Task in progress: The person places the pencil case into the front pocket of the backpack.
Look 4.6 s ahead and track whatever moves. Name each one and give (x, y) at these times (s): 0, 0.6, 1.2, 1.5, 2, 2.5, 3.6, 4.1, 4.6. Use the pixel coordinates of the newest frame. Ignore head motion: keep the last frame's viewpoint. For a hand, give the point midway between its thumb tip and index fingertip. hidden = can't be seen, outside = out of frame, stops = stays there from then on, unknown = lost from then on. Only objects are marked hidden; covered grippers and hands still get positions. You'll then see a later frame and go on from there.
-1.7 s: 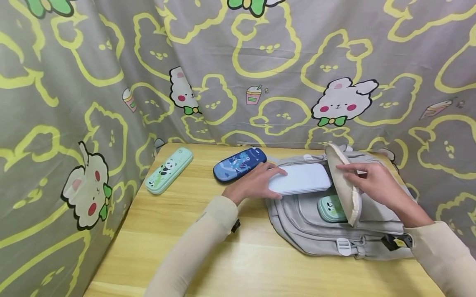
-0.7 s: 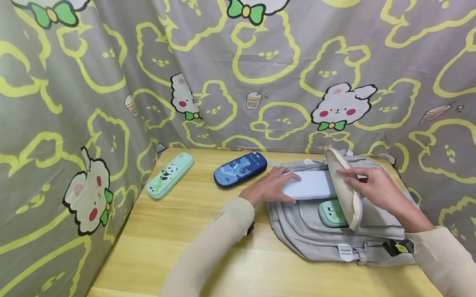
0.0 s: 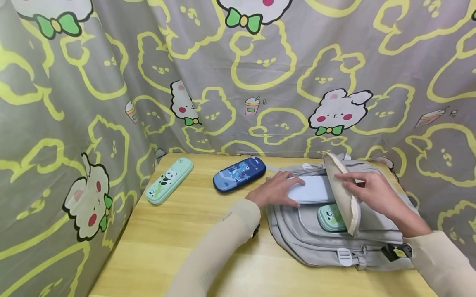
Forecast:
pale blue-white pencil case: (315, 190) (317, 190) (317, 190) (316, 191) (313, 191) (312, 191) (319, 193) (321, 193) (325, 192)
left hand: (304, 196) (308, 197) (310, 197) (309, 198) (302, 197) (293, 192) (305, 193) (310, 194) (317, 193)

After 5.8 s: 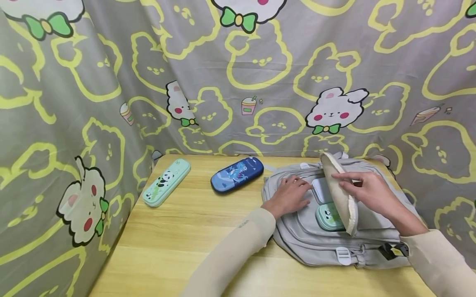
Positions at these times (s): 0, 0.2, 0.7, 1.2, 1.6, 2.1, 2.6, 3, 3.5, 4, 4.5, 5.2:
left hand: (313, 195) (309, 196) (294, 192) (282, 190) (269, 187) (254, 184) (240, 182) (233, 183) (228, 184) (228, 184) (228, 183) (225, 182)

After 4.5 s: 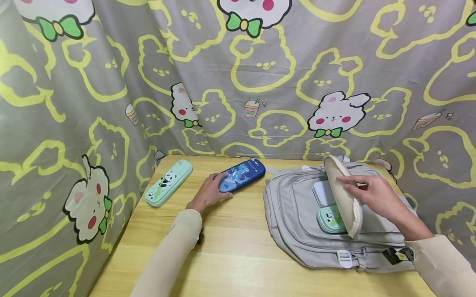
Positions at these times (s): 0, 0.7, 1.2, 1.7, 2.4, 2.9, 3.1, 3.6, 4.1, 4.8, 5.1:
dark blue dinosaur pencil case: (239, 176) (238, 176) (239, 174) (244, 174) (251, 176) (258, 180) (261, 181) (267, 187) (274, 194) (281, 203) (284, 205)
left hand: (230, 184) (227, 183) (227, 182) (230, 181) (236, 183) (243, 186) (245, 187) (251, 192) (256, 198) (264, 205) (267, 207)

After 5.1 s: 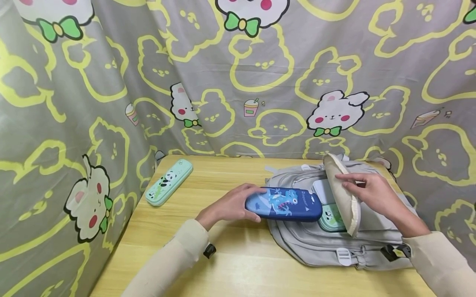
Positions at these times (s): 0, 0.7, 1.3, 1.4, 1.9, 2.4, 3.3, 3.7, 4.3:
dark blue dinosaur pencil case: (283, 204) (292, 211) (304, 212) (305, 212) (309, 212) (313, 211) (319, 211) stops
left hand: (266, 206) (273, 212) (284, 215) (285, 215) (291, 216) (297, 215) (308, 214) (311, 214) (305, 213)

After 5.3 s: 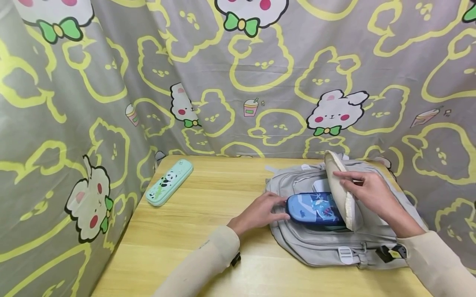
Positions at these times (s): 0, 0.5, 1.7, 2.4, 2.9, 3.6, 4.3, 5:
dark blue dinosaur pencil case: (319, 209) (322, 208) (326, 208) stops
left hand: (291, 208) (297, 207) (312, 208) (320, 207) (322, 206) (312, 207) (282, 201) (245, 194)

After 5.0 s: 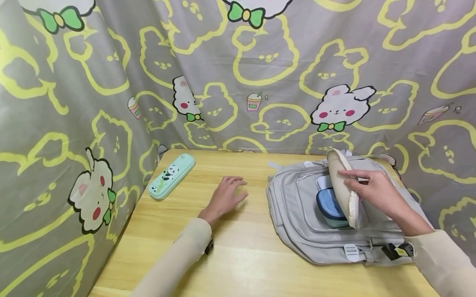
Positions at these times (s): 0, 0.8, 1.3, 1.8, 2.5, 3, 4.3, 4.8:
mint green panda pencil case: (172, 176) (172, 176) (172, 176) (172, 176) (172, 176) (173, 175) (189, 170) (214, 169)
left hand: (247, 189) (215, 180) (198, 177) (188, 175) (174, 179) (169, 181) (177, 179) (201, 176)

